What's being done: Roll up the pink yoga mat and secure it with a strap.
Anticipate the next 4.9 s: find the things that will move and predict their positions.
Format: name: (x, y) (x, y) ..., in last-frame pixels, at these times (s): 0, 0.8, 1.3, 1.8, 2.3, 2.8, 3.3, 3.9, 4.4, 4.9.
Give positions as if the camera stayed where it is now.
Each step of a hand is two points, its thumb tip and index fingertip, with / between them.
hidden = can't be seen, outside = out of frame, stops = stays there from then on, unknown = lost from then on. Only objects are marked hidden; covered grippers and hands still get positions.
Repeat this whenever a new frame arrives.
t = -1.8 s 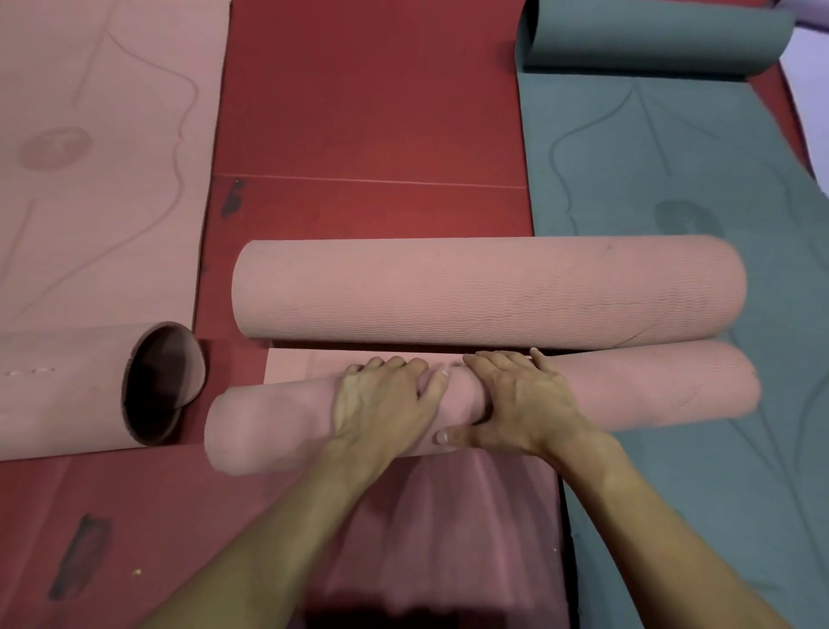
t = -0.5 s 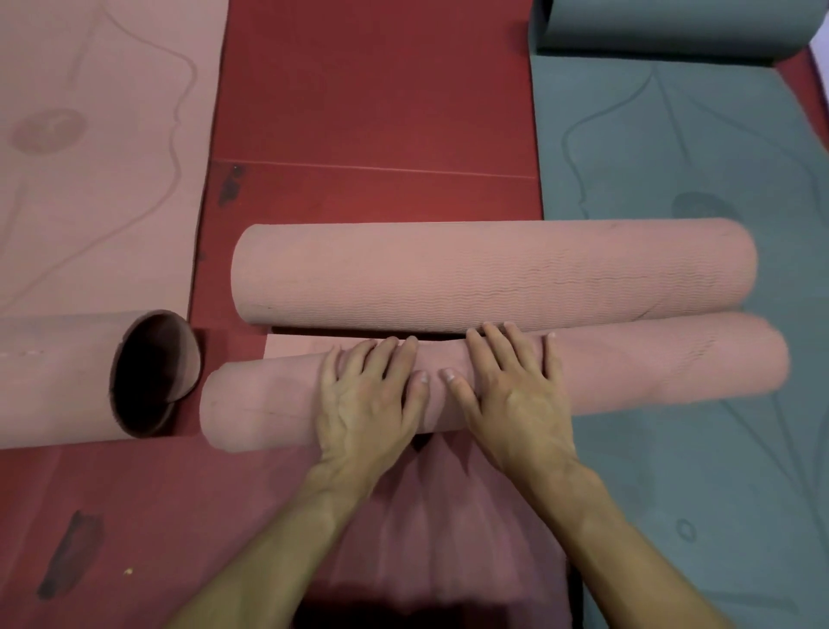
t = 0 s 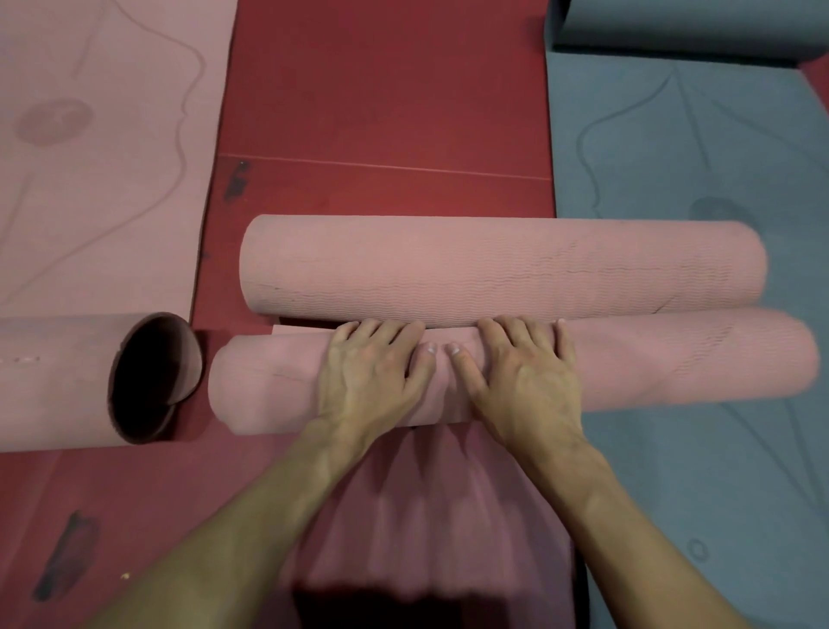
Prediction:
pink yoga mat: (508, 335) (503, 348) (501, 342) (501, 340) (502, 333) (497, 323) (494, 308) (522, 291) (514, 285) (480, 279)
left hand: (419, 340)/(411, 325) (428, 363)/(425, 330) (426, 346)/(423, 314) (426, 347)/(423, 310) (424, 338)/(421, 296) (432, 329)/(430, 284) (437, 295)/(430, 250) (447, 296)/(432, 252) (444, 299)/(430, 250) (442, 289)/(431, 238)
right hand: (461, 348)/(488, 328) (515, 361)/(544, 349) (500, 372)/(536, 350) (495, 367)/(533, 336) (475, 332)/(522, 287) (468, 315)/(530, 254) (480, 298)/(515, 252) (481, 281)/(519, 240) (458, 298)/(508, 235) (464, 279)/(500, 229)

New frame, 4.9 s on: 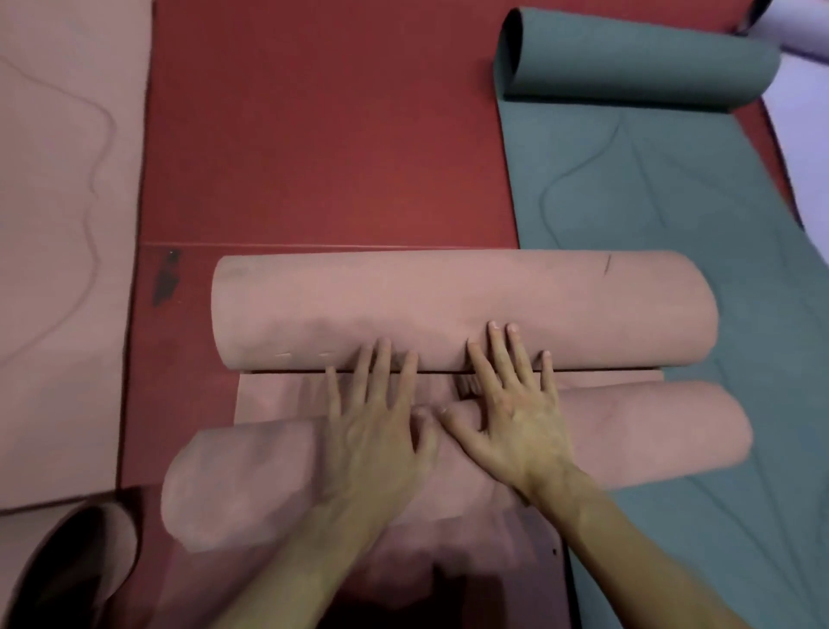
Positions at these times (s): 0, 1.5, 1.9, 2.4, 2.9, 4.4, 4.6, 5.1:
pink yoga mat: (460, 402) (470, 355) (471, 346) (475, 337) (468, 324) (444, 293) (453, 284) (463, 271)
left hand: (420, 419)/(402, 355) (409, 330)/(392, 283) (415, 332)/(394, 281) (411, 308)/(392, 261) (404, 290)/(382, 243) (398, 273)/(371, 227) (395, 264)/(371, 214) (385, 245)/(368, 194)
right hand: (444, 405)/(476, 337) (436, 326)/(465, 278) (444, 305)/(465, 260) (439, 312)/(458, 261) (430, 289)/(457, 247) (423, 250)/(442, 217) (423, 241)/(442, 209) (412, 235)/(435, 203)

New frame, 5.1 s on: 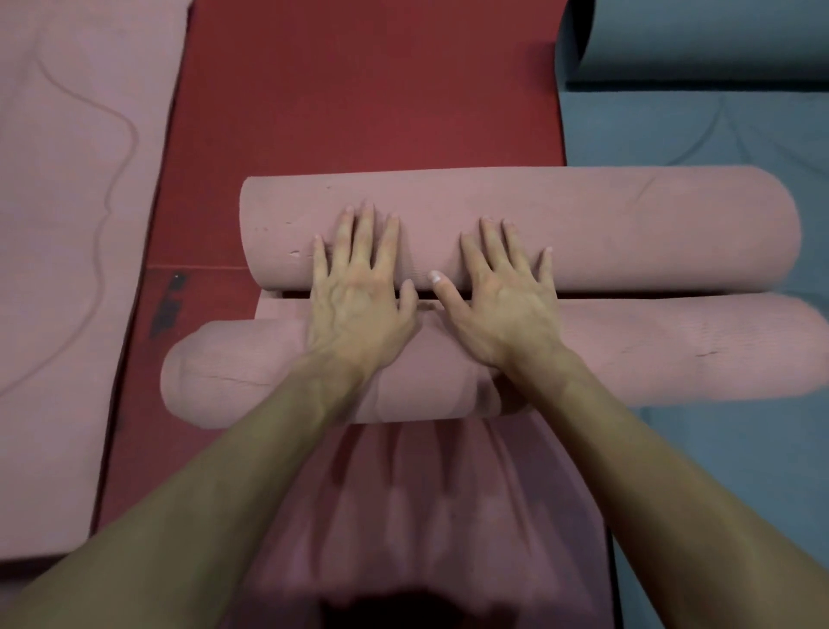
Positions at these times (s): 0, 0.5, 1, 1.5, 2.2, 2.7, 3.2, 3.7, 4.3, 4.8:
pink yoga mat: (503, 316) (521, 302) (533, 293) (507, 271) (480, 248) (492, 235) (495, 227) (493, 221) (490, 196) (487, 190)
left hand: (403, 282)/(385, 218) (426, 297)/(407, 246) (427, 280)/(408, 238) (422, 263)/(396, 216) (410, 215)/(398, 163) (418, 204)/(391, 165) (415, 192)/(393, 144) (408, 174)/(392, 130) (410, 167)/(388, 130) (417, 164)/(389, 118)
right hand: (437, 271)/(470, 227) (443, 261)/(468, 220) (446, 276)/(477, 234) (446, 252)/(471, 203) (447, 211)/(479, 172) (444, 192)/(475, 158) (435, 180)/(458, 136) (427, 170)/(440, 128) (445, 167)/(472, 134) (430, 154)/(456, 134)

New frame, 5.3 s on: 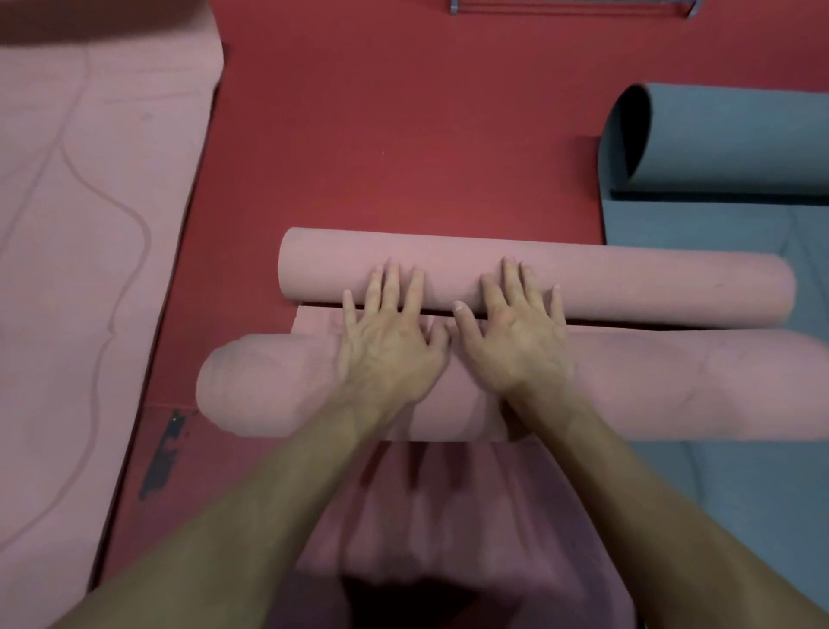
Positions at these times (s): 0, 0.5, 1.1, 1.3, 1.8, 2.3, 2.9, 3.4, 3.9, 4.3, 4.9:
pink yoga mat: (526, 355) (521, 341) (521, 325) (518, 322) (520, 304) (518, 300) (515, 286) (500, 283) (505, 282) (514, 280) (516, 269)
left hand: (438, 320)/(415, 266) (431, 317)/(412, 265) (432, 287)/(412, 238) (428, 285)/(410, 248) (434, 271)/(417, 225) (434, 268)/(418, 232) (447, 243)/(435, 200) (447, 239)/(434, 195) (463, 236)/(434, 185) (454, 220)/(428, 183) (454, 216)/(422, 174)
right hand: (459, 307)/(490, 270) (461, 305)/(495, 266) (449, 283)/(479, 253) (448, 280)/(480, 251) (455, 269)/(480, 233) (455, 262)/(479, 231) (468, 241)/(503, 201) (472, 244)/(511, 231) (470, 240)/(515, 195) (489, 221)/(508, 205) (477, 197)/(505, 161)

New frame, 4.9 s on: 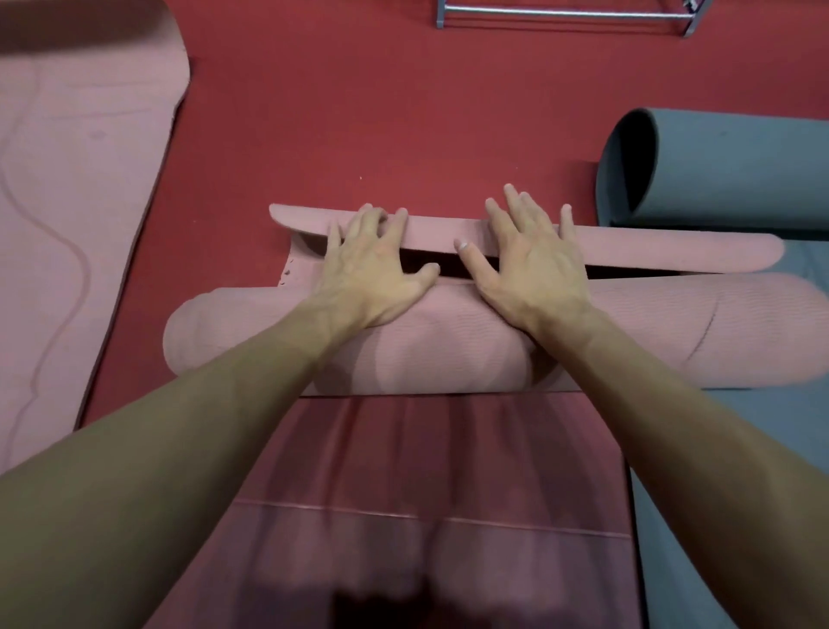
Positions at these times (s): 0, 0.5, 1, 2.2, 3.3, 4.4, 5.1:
pink yoga mat: (508, 322) (507, 312) (511, 308) (514, 296) (515, 304) (515, 318) (514, 330)
left hand: (436, 261)/(400, 210) (421, 234)/(401, 202) (420, 236)/(404, 215) (409, 248)/(397, 216) (414, 267)/(395, 219) (414, 292)/(378, 251) (429, 359)/(390, 289)
right hand: (462, 242)/(495, 197) (444, 251)/(473, 206) (436, 275)/(463, 241) (429, 262)/(459, 221) (430, 276)/(468, 220) (452, 286)/(472, 263) (449, 339)/(472, 281)

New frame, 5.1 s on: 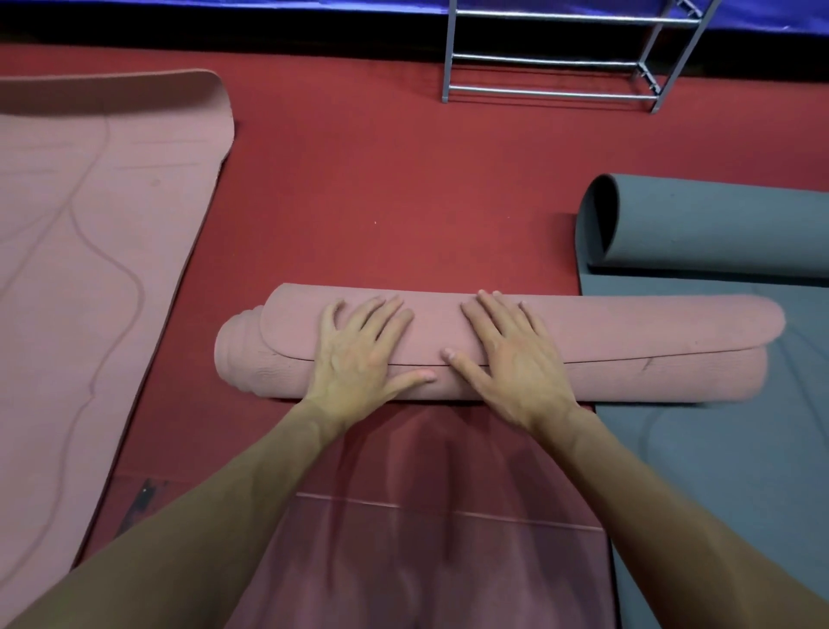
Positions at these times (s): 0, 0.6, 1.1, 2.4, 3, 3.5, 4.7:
pink yoga mat: (500, 345) (506, 368) (501, 369) (508, 388) (513, 427) (518, 460) (540, 626)
left hand: (431, 368)/(400, 310) (421, 428)/(405, 332) (417, 415)/(408, 334) (408, 349)/(401, 337) (390, 373)/(374, 376) (388, 507)/(383, 386) (392, 509)/(366, 517)
right hand: (447, 349)/(466, 305) (456, 416)/(464, 313) (467, 424)/(468, 333) (441, 432)/(465, 336) (411, 467)/(442, 358) (421, 518)/(425, 409) outside/(437, 520)

